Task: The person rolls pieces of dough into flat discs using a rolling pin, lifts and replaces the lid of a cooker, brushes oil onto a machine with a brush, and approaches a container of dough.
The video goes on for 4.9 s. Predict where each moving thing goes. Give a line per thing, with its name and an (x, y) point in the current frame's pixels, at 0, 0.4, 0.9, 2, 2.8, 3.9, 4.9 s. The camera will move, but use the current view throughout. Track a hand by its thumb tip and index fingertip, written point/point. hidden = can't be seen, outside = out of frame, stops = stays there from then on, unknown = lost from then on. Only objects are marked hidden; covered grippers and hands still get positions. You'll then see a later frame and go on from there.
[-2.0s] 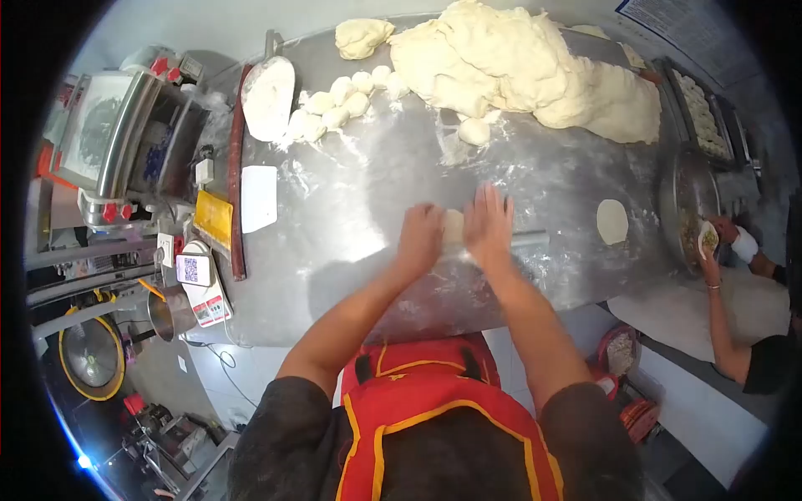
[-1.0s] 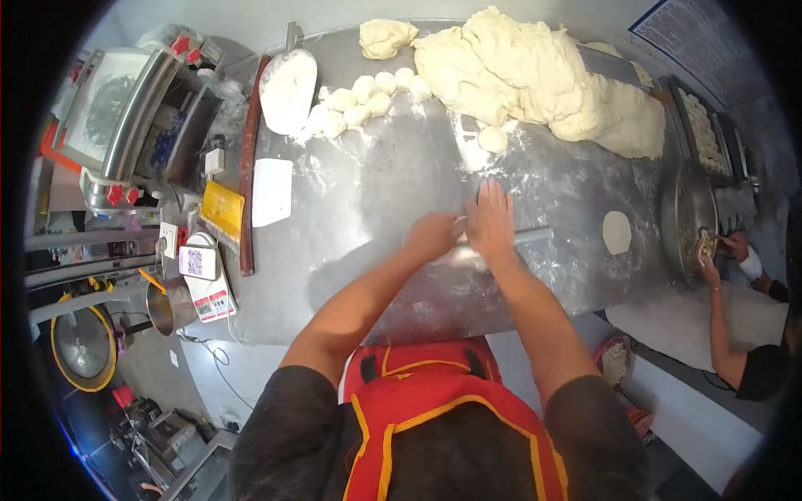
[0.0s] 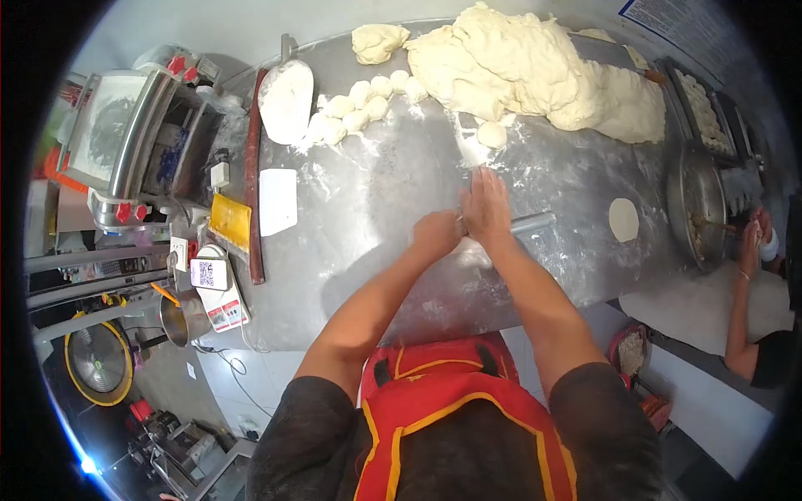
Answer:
metal rolling pin: (494, 232) (493, 246) (501, 287) stops
small dough piece: (470, 238) (457, 241) (554, 234) (587, 217) stops
small dough piece: (416, 89) (416, 89) (416, 89) (416, 94) hidden (462, 254) (474, 249)
left hand: (467, 226)/(456, 227) (452, 236)/(443, 231) (550, 205)/(548, 198) (422, 102)/(407, 84) (454, 220)/(450, 204) (474, 215)/(476, 190) (463, 263)/(459, 234)
right hand: (462, 198)/(479, 173) (464, 222)/(476, 194) (478, 306)/(484, 275) stops

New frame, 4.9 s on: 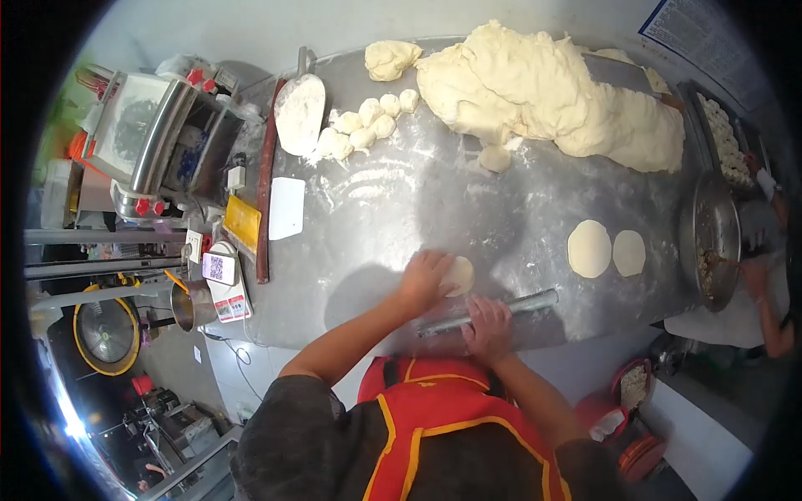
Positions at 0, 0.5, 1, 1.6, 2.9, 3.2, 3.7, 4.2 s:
metal rolling pin: (489, 314) (488, 314) (482, 297) (479, 238) (481, 283) (487, 303) (478, 309) (477, 315)
small dough piece: (455, 276) (424, 188) (444, 258) (444, 258) (468, 282) (462, 283) (429, 276) (421, 271)
left hand: (453, 286)/(452, 257) (424, 187)/(415, 163) (435, 298)/(433, 264) (450, 207)/(438, 174) (456, 260)/(451, 258) (446, 251)/(440, 247) (432, 250)/(426, 247) (421, 256)/(419, 256)
right hand: (465, 326)/(471, 302) (465, 327)/(471, 302) (485, 307)/(485, 288) (501, 210)/(518, 184) (471, 255)/(491, 235) (470, 299)/(488, 274) (469, 307)/(484, 281) (468, 308)/(479, 283)

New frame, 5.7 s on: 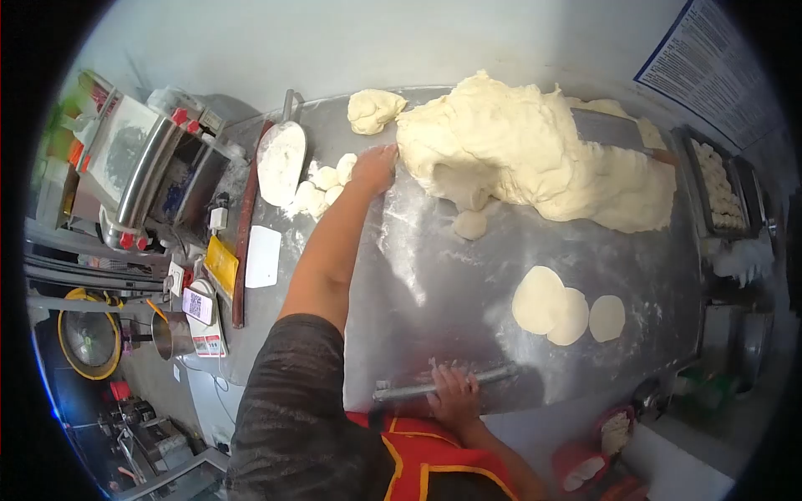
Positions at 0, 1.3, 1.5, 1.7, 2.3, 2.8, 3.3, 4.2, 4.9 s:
metal rolling pin: (446, 382) (438, 385) (440, 385) (406, 364) (415, 302) (415, 360) (434, 386) (438, 338) (428, 384)
small dough piece: hidden (388, 291) (383, 306) (405, 347) (405, 347) (416, 331) (351, 249) (422, 337) (396, 343)
left hand: (389, 166)/(394, 150) (394, 266)/(384, 245) (380, 296)/(376, 283) (392, 348)/(386, 330) (393, 266)/(377, 234) (411, 326)/(407, 305) (344, 259)/(329, 241) (417, 327)/(412, 324) (380, 328)/(380, 326)
right hand: (432, 394)/(437, 370) (433, 398)/(437, 375) (460, 391)/(458, 374) (432, 378)/(429, 360) (443, 271)/(456, 242) (437, 369)/(436, 352) (452, 396)/(450, 378) (422, 305)/(440, 285) (423, 378)/(434, 354)

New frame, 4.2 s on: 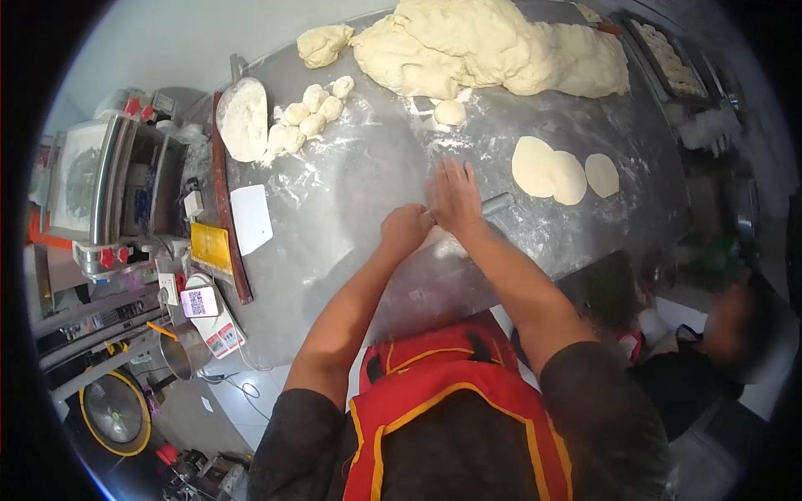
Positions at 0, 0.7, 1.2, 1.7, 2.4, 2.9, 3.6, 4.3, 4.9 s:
metal rolling pin: (456, 223) (463, 273) (456, 271) (454, 266) (467, 276) (468, 274) (466, 276) (416, 264) (384, 203)
small dough piece: (439, 232) (414, 249) (418, 255) (412, 255) (535, 176) stops
left hand: (432, 218)/(425, 220) (395, 234)/(393, 236) (401, 247)/(396, 245) (396, 247)/(395, 247) (410, 103)/(397, 94) (383, 193)/(383, 171) (428, 186)/(410, 154) (369, 274)/(354, 250) (349, 173)/(325, 150)
right hand: (430, 195)/(441, 171) (455, 270)/(459, 239) (449, 271)/(449, 239) (441, 264)/(442, 231) (458, 289)/(450, 264) (457, 288)/(450, 264) (456, 292)/(449, 263) (439, 271)/(433, 252) (399, 164)/(399, 132)

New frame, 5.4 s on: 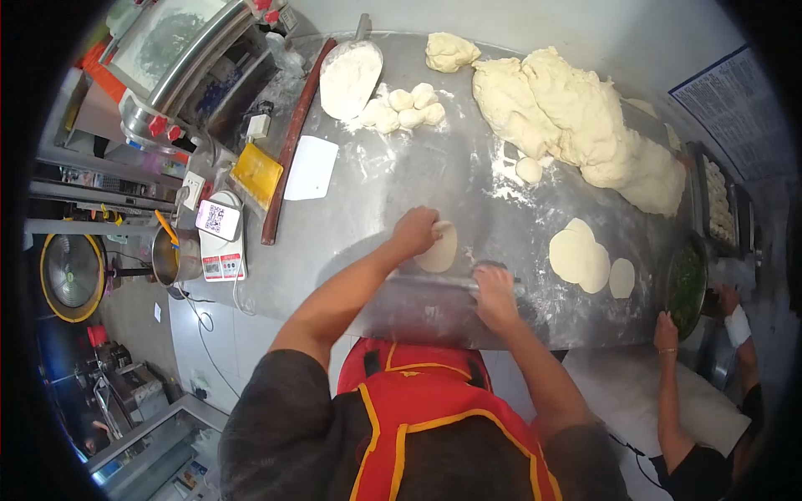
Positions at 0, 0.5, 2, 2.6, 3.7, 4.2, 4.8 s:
metal rolling pin: (451, 282) (472, 306) (468, 261) (465, 300) (462, 265) (474, 308) (475, 306)
small dough piece: (437, 247) (431, 146) (456, 254) (435, 266) (432, 258) (522, 267) (575, 237)
small dough piece: (432, 114) (432, 114) (432, 114) (432, 114) (432, 114) (432, 114) (440, 134)
left hand: (440, 236)/(435, 219) (427, 158)/(411, 145) (452, 245)/(443, 243) (429, 247)/(425, 245) (425, 250)/(417, 247) (532, 253)/(530, 248) (432, 137)/(447, 130)
right hand: (475, 295)/(474, 276) (484, 317)/(490, 294) (458, 221)/(473, 201) (462, 283)/(470, 258) (439, 232)/(452, 214) (459, 324)/(468, 297) (460, 322)/(469, 296)

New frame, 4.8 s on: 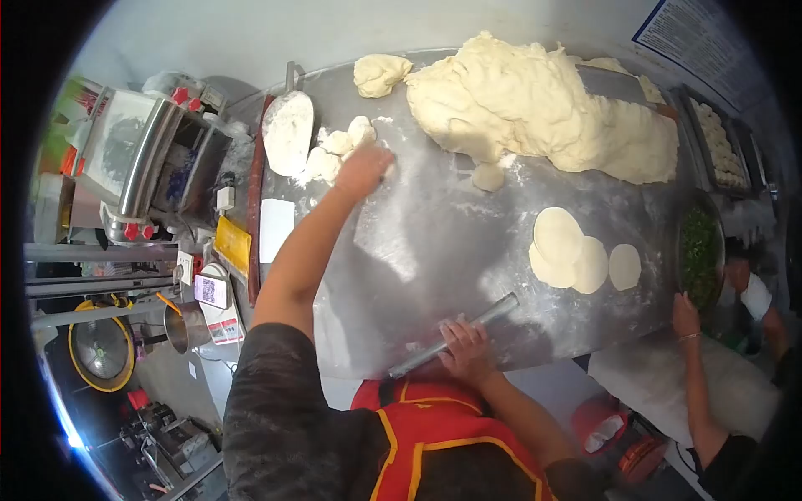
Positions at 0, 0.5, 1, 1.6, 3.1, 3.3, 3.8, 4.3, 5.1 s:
metal rolling pin: (454, 336) (453, 337) (455, 337) (455, 337) (433, 294) (442, 315) (459, 319) (458, 320) (456, 278)
small dough piece: (383, 165) (404, 213) (426, 266) (455, 178) (426, 276) (432, 280) (437, 292) (430, 294) (430, 292)
left hand: (376, 171)/(390, 159) (442, 257)/(440, 231) (428, 233)/(414, 210) (455, 193)/(460, 174) (408, 284)/(398, 261) (426, 269)/(421, 253) (428, 300)/(436, 290) (417, 295)/(417, 288) (432, 268)/(427, 268)
right hand: (442, 353)/(444, 327) (443, 354)/(446, 328) (443, 355)/(445, 329) (444, 354)/(447, 331) (457, 305)/(456, 282) (471, 323)/(466, 305) (444, 309)/(458, 295) (453, 316)/(465, 294) (436, 240)/(452, 216)

